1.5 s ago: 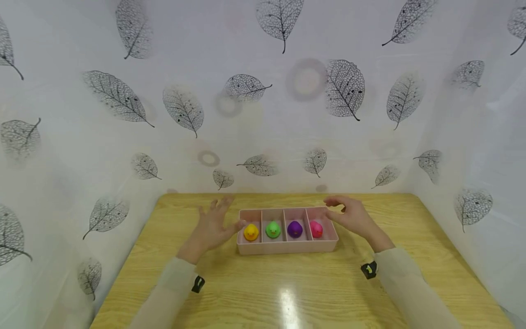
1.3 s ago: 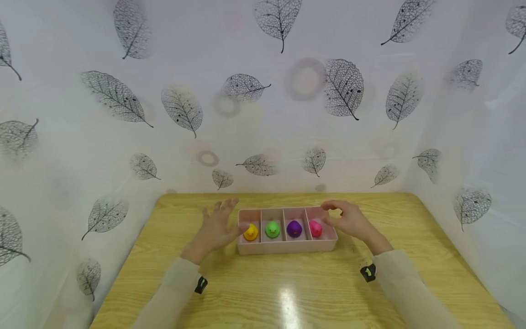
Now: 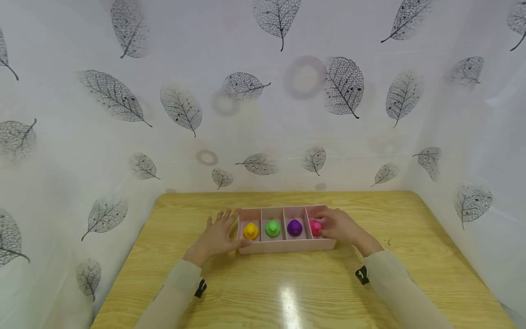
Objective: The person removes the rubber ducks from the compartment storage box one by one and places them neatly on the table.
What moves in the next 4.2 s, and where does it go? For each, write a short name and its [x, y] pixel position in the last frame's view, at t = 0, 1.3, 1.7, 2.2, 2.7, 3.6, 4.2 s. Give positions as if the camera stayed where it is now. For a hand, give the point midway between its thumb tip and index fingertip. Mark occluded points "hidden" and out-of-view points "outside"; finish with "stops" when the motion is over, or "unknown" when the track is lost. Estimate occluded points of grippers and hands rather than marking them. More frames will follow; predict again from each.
pink rubber duck: [316, 228] [315, 227] [315, 226] [316, 225] [318, 221] [330, 212] [339, 212]
right hand: [315, 226] [311, 228] [312, 229] [313, 230] [316, 224] [331, 212] [339, 214]

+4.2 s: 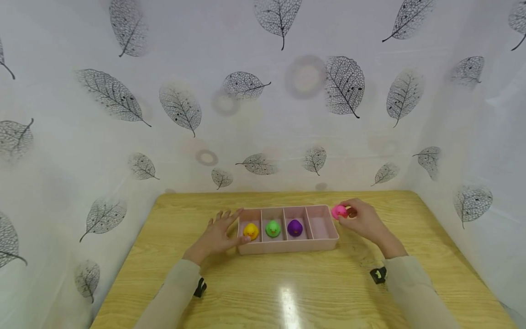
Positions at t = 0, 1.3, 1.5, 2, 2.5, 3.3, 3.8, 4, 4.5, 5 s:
pink rubber duck: [339, 212] [352, 220] [352, 222] [351, 224] stops
right hand: [339, 214] [350, 221] [350, 223] [350, 226] [350, 228] [350, 228] [345, 215] [338, 212] [321, 211] [311, 215]

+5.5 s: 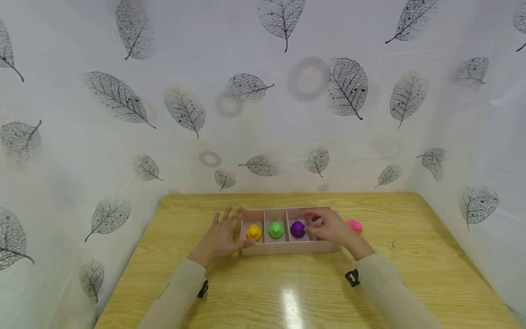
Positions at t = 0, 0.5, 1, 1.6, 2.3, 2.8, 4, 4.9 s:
purple rubber duck: [298, 229] [298, 229] [298, 229] [297, 228] [297, 228] [297, 227] [308, 213] [323, 211]
right hand: [304, 223] [298, 227] [297, 228] [296, 229] [295, 229] [295, 226] [308, 214] [322, 214]

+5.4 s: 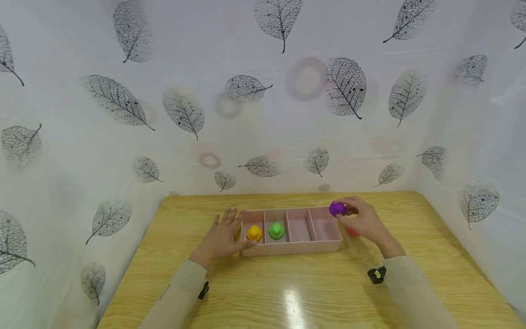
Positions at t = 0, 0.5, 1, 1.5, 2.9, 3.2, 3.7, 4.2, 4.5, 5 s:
purple rubber duck: [337, 209] [350, 210] [362, 210] [369, 214] [369, 224] stops
right hand: [337, 211] [351, 211] [363, 211] [370, 215] [371, 225] [371, 226] [370, 227] [370, 227] [369, 226] [364, 213]

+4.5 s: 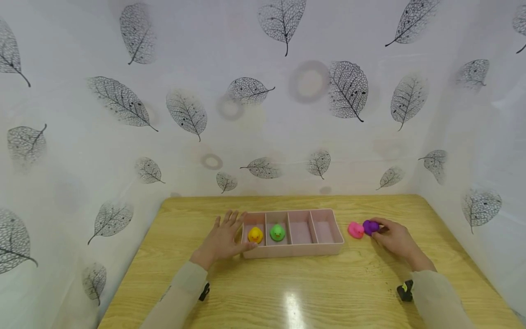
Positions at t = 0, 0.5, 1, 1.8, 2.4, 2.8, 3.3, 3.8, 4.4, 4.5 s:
right hand: [371, 229] [366, 215] [344, 209] [316, 212] [298, 217] [292, 219] [286, 222] [280, 226] [276, 231] [276, 231]

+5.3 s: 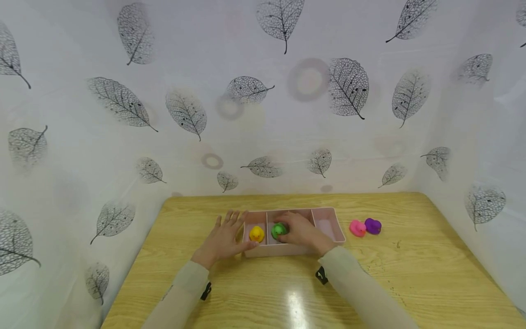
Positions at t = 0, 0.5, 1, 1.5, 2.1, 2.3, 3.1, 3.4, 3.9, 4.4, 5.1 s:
green rubber duck: [279, 231] [279, 231] [279, 231] [278, 229] [281, 220] [283, 218] [298, 214] [304, 213] [314, 211] [323, 208] [337, 205]
right hand: [276, 230] [276, 233] [275, 233] [275, 230] [279, 223] [282, 221] [296, 217] [300, 215] [311, 213] [320, 209] [335, 204]

